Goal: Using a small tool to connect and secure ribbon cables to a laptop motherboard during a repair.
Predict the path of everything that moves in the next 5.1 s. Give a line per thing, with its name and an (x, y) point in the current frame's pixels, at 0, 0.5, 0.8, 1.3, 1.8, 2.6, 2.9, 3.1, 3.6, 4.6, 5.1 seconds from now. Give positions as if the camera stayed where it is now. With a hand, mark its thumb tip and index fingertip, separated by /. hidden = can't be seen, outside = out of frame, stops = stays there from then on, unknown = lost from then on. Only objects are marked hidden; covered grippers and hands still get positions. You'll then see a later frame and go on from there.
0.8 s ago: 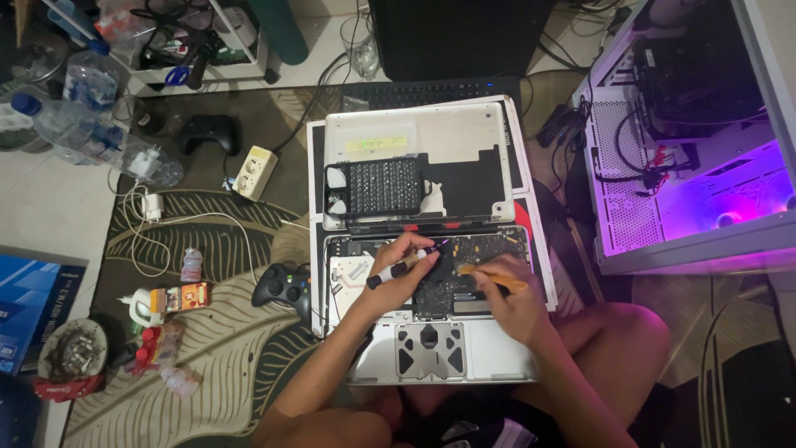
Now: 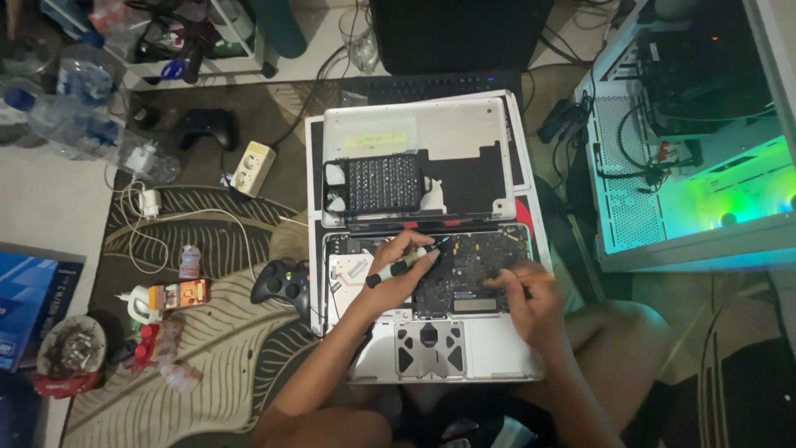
small orange-handled brush: (519, 281) (526, 276) (529, 273) (534, 273) (537, 273) (541, 273) (548, 274) stops
right hand: (505, 271)/(500, 286) (507, 267)/(501, 284) (513, 264)/(507, 283) (521, 263)/(513, 279) (527, 258)/(515, 276) (533, 258)/(521, 278) (533, 259)/(522, 276) (536, 259)/(523, 277) stops

